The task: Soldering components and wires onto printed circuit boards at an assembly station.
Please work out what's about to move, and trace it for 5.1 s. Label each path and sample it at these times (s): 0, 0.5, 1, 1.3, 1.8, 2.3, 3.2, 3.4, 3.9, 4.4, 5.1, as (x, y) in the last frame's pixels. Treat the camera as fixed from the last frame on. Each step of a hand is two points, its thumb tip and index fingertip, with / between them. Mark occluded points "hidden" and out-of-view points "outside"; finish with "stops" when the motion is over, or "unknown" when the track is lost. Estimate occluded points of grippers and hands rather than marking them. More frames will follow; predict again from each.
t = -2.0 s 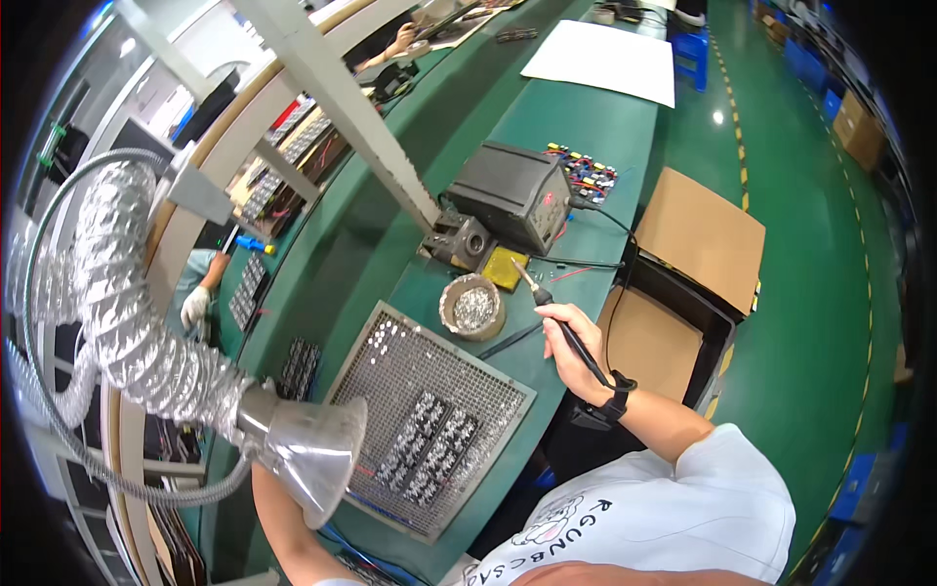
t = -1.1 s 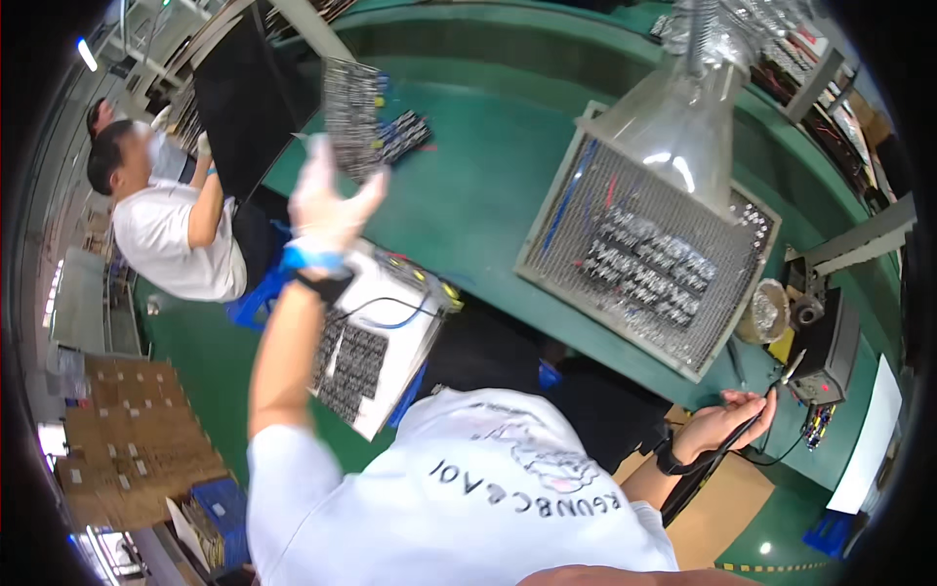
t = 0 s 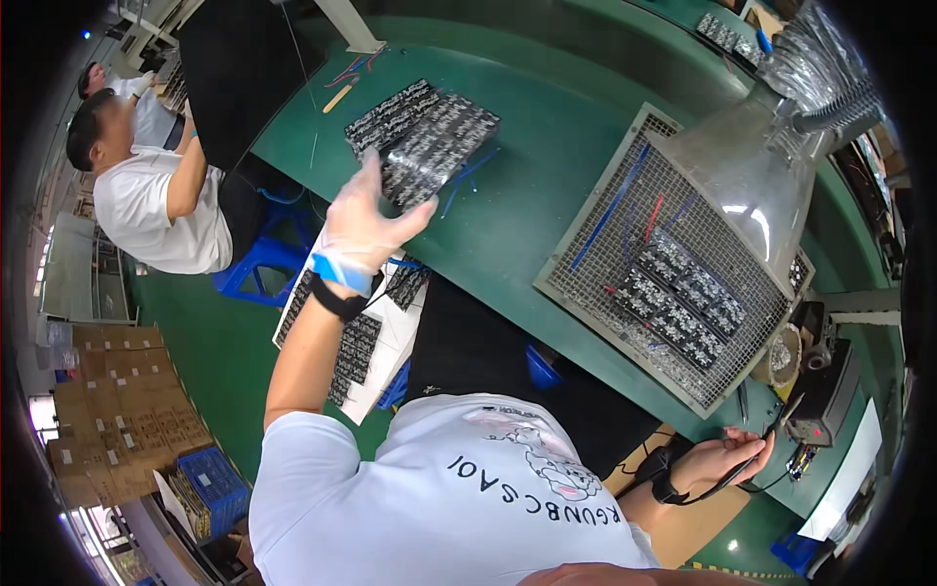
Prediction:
black circuit board panel with wires: (438, 149) (470, 152) stops
black circuit board panel with wires: (407, 284) (407, 284) (407, 284) (418, 271) (422, 268) (388, 270) (240, 315) (202, 332) (206, 344) (214, 334) (301, 308)
thin silver solder wire: (312, 105) (315, 118) (310, 158) stops
left hand: (427, 203)/(372, 150) (414, 202)/(362, 154) (368, 248)/(365, 247) (421, 288)/(392, 258) (440, 287)/(405, 258) (423, 281)/(381, 252) (282, 287)/(237, 286) (214, 297)/(203, 292) (238, 328)/(172, 321) (237, 314)/(212, 307) (293, 287)/(299, 285)

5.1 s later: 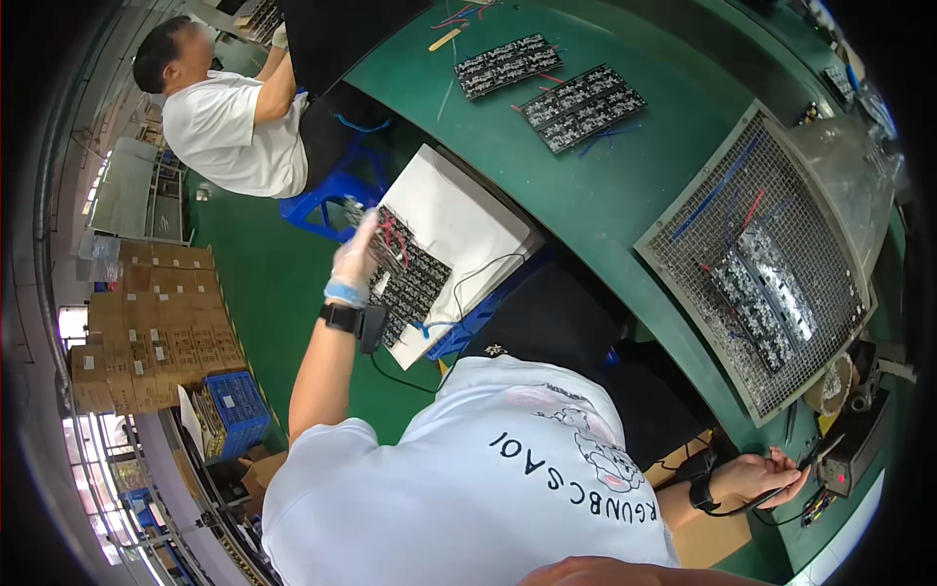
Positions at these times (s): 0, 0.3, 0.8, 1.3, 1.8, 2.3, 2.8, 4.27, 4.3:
black circuit board panel with wires: (378, 234) (416, 220) (423, 224) stops
thin silver solder wire: (452, 81) (452, 81) (467, 55) (488, 72) (500, 51) (511, 33) (513, 41) (476, 27) (477, 27)
left hand: (372, 214)/(376, 214) (418, 199)/(401, 212) (524, 197)/(511, 181) (533, 222)/(526, 210) (546, 181)/(541, 176) (537, 185)/(532, 186) (525, 188)/(519, 190) (527, 200)/(521, 184) (527, 200)/(521, 184)

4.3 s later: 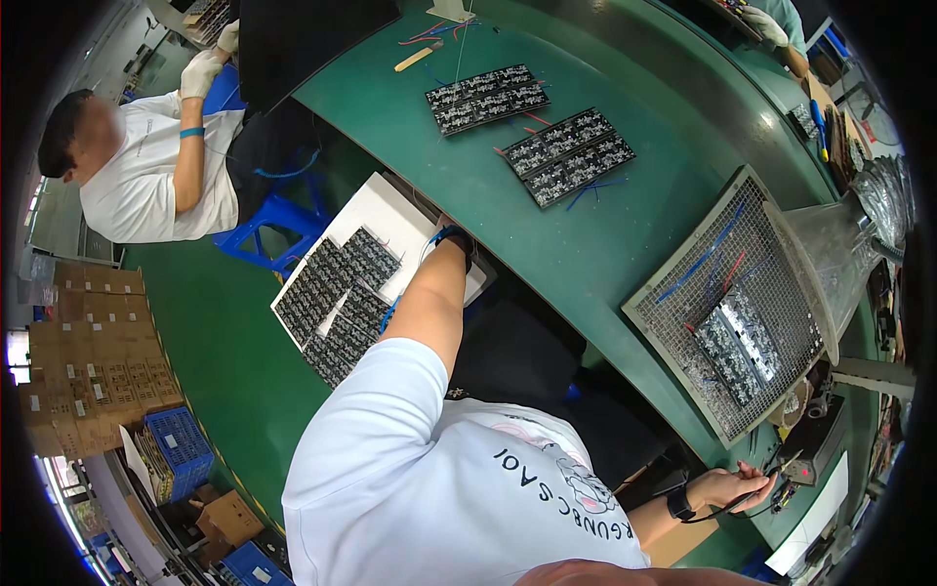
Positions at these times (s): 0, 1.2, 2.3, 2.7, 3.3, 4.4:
black circuit board panel with wires: (570, 157) (570, 157) (570, 157) (560, 142) (576, 162) (411, 277)
left hand: (474, 229)/(468, 212) (470, 223)/(463, 218) (585, 147)/(568, 104) (549, 174)/(518, 108) (577, 207)/(537, 145) (432, 276)/(407, 292)
right hand: (768, 480)/(774, 472) (765, 480)/(772, 473) (752, 482)/(762, 477) (746, 483)/(757, 476) (748, 485)/(758, 476) (765, 480)/(771, 474)

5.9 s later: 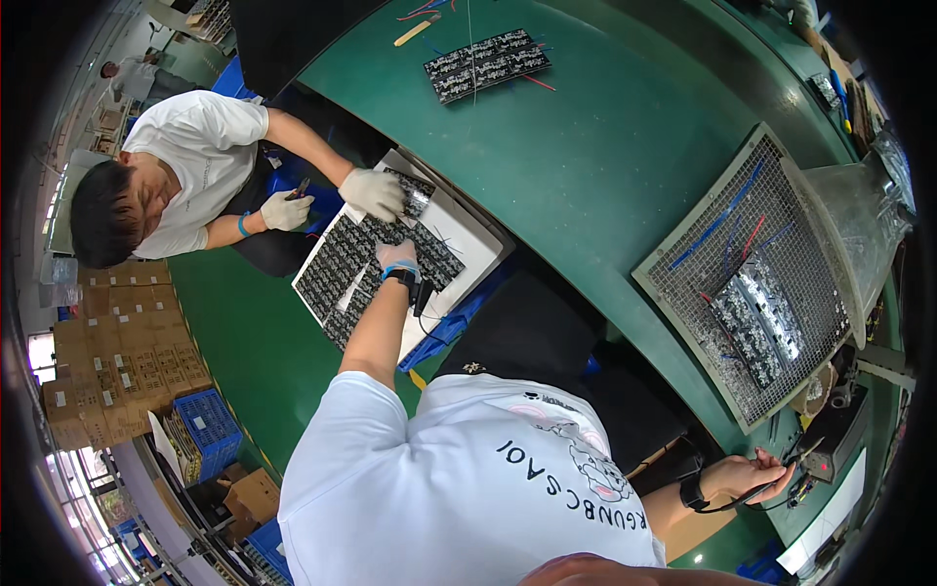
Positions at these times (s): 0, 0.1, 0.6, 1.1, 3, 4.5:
black soldering iron: (785, 467) (783, 468) (785, 467) (785, 469) (783, 470) (822, 424)
black circuit board panel with wires: (432, 256) (432, 255) (412, 234) (420, 247) stops
black circuit board panel with wires: (486, 66) (486, 66) (486, 66) (486, 66) (459, 228) hidden
left hand: (405, 242)/(390, 245) (407, 243)/(389, 247) (444, 247)/(403, 240) (446, 238)/(389, 261) (461, 221)/(463, 212) (459, 209)/(445, 207)
right hand: (786, 469)/(792, 464) (785, 469)/(791, 465) (784, 471)/(791, 463) (784, 470)/(790, 464) (778, 474)/(784, 468) (827, 416)/(830, 403)

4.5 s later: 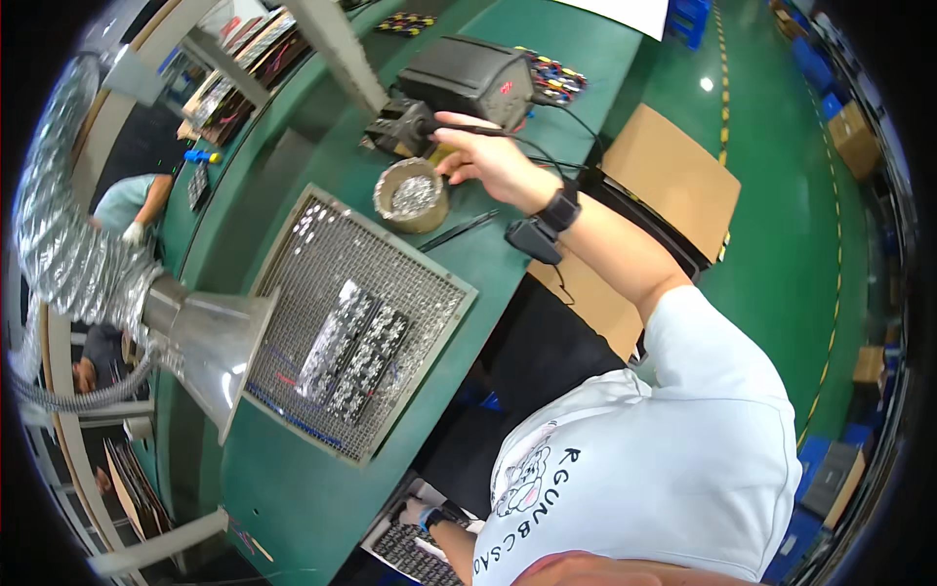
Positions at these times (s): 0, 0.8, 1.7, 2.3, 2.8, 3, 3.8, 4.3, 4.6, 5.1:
brown cardboard sheet: (593, 297) (595, 276) (691, 235) (804, 150) (807, 112) (803, 42) outside (453, 534) (465, 541) (465, 541)
left hand: (404, 494)/(406, 502) (391, 478)/(385, 480) (398, 496)/(392, 494) (392, 494)/(389, 491) (397, 519)/(390, 516) (375, 532)/(369, 540) (377, 466)/(374, 455) (375, 445)/(373, 435) (399, 446)/(397, 440) (387, 457)/(380, 456)
right hand: (439, 135)/(436, 122) (592, 333)/(599, 304) (747, 231)/(743, 227) (869, 180)/(869, 176) unknown

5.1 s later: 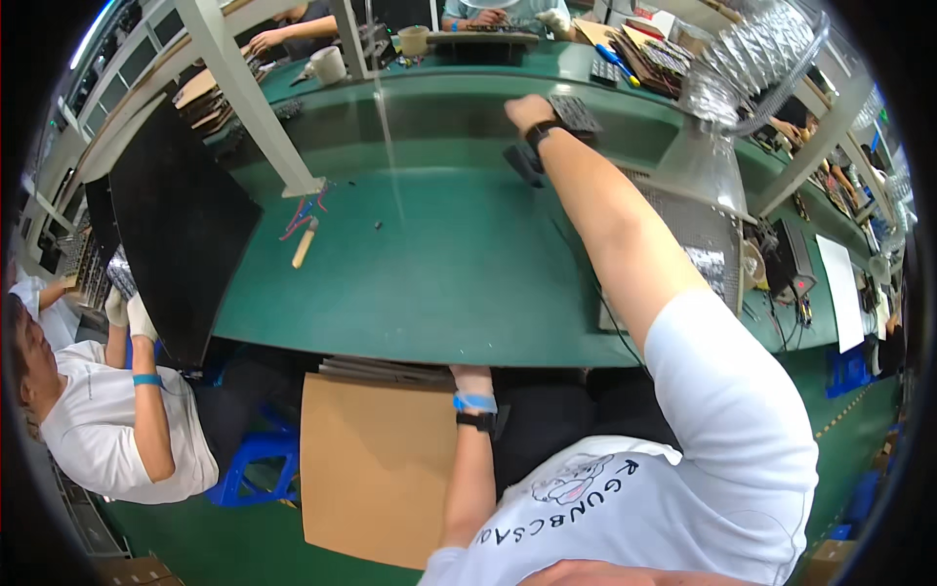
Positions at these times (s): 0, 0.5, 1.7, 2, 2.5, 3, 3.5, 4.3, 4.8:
black circuit board panel with wires: (575, 113) (574, 106) (362, 440) (351, 476) stops
thin silver solder wire: (385, 125) (385, 125) (385, 125) (385, 125) (432, 161) (483, 204) (411, 279) (401, 287) (391, 296)
left hand: (477, 346)/(471, 339) (473, 350)/(467, 341) (476, 343)/(476, 336) (481, 342)/(476, 335) (440, 366)/(435, 353) (448, 384)/(446, 352) (363, 449)/(349, 441) (317, 499)/(289, 478) (613, 404)/(628, 384)
right hand: (512, 105)/(521, 108) (553, 112)/(585, 110) (364, 474)/(377, 453) (407, 471)/(376, 431) (482, 367)/(477, 352) (473, 358)/(462, 342) (465, 344)/(464, 341) (466, 440)/(421, 416) (672, 352)/(659, 319)

